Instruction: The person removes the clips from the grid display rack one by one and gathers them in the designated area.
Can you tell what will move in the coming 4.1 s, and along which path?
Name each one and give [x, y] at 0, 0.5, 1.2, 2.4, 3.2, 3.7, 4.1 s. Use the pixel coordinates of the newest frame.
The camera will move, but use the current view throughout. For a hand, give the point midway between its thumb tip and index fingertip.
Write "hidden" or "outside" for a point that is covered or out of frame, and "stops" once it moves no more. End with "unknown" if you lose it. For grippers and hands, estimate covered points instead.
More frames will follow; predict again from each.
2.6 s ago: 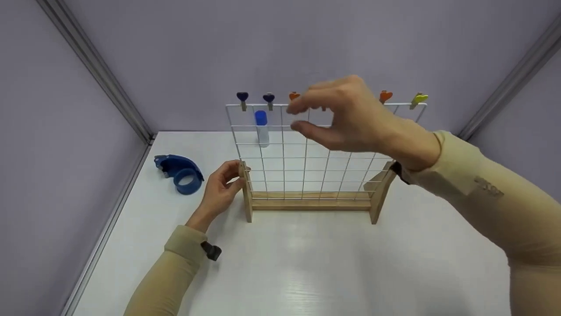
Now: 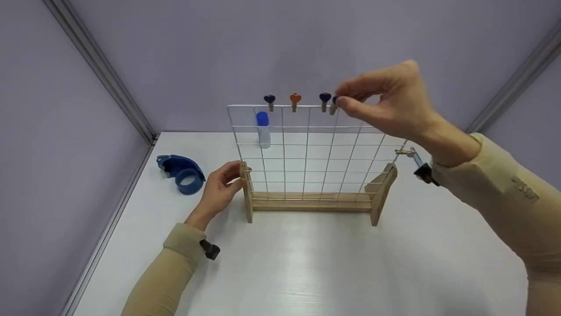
dark blue heart clip: [335, 104] [403, 139] [418, 179] [405, 199] stops
right hand: [339, 100] [405, 133] [418, 175] [405, 190] [428, 143] [419, 111] [340, 99]

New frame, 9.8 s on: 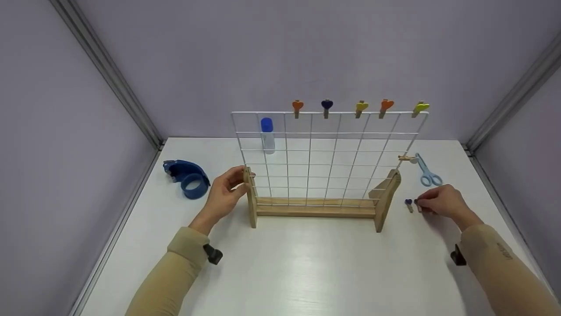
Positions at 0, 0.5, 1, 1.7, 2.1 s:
right hand: [417, 200] [424, 195] [427, 165] [417, 93] [352, 93]

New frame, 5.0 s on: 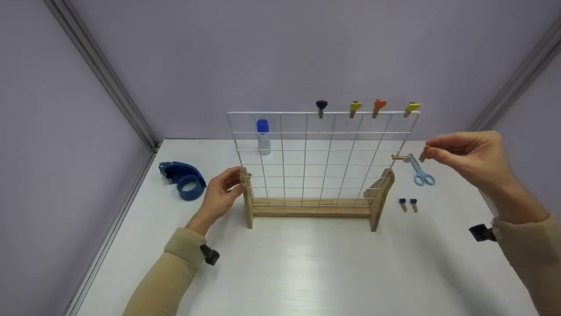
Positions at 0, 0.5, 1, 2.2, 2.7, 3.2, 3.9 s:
orange heart clip: [424, 153] [431, 178] [427, 198] [425, 204] stops
right hand: [425, 149] [430, 172] [423, 193] [429, 196] [431, 170] [436, 132] [381, 98]

